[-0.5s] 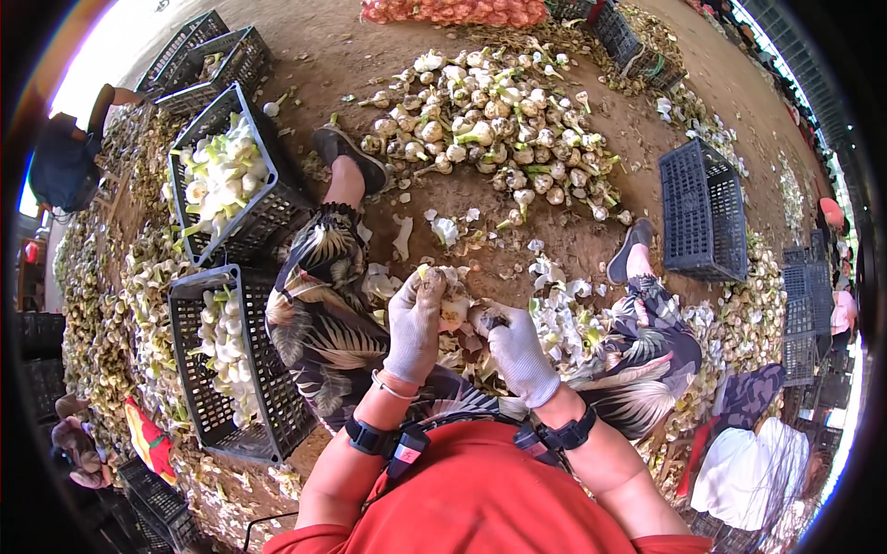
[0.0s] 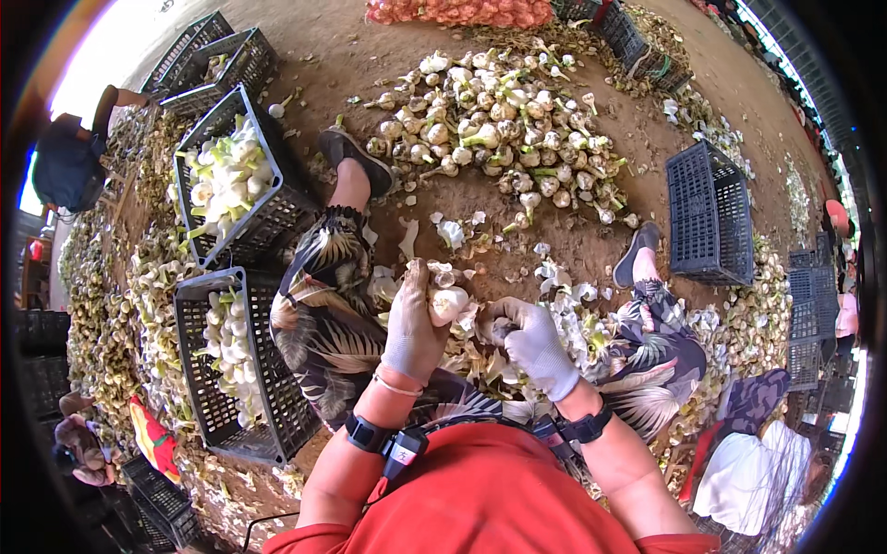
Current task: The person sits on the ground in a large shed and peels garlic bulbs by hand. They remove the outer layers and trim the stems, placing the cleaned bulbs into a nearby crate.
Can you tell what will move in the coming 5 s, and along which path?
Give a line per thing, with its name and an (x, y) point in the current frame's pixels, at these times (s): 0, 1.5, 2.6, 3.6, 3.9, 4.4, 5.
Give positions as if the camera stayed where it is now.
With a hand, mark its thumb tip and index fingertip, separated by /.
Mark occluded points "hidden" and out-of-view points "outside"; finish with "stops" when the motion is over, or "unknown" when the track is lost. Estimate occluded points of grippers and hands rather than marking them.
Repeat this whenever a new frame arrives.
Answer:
garlic bulb with green stem: hidden hidden (481, 308) (527, 302) (517, 299) (515, 299) (517, 329)
left hand: (452, 294)/(441, 269) (448, 314)/(444, 313) (485, 321)/(482, 291) (521, 332)/(528, 291) (511, 324)/(521, 282) (512, 293)/(528, 287) (508, 310)/(527, 320)
right hand: (492, 332)/(482, 322) (531, 291)/(527, 291) (488, 298)/(487, 304) (529, 320)/(525, 311) (531, 309)/(527, 296) (537, 317)/(530, 292) (543, 335)/(543, 309)

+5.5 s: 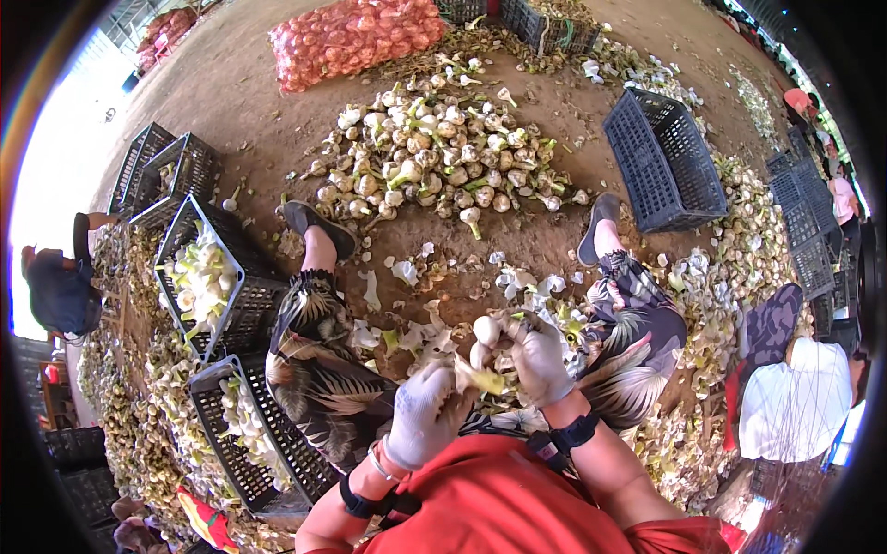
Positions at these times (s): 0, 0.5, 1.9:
garlic bulb with green stem: (485, 335) (474, 332) (456, 342)
left hand: (468, 385)/(455, 385) (464, 346)/(461, 346) (443, 338)/(451, 321)
right hand: (506, 321)/(500, 313) (495, 327)/(491, 321) (468, 324)/(463, 325)

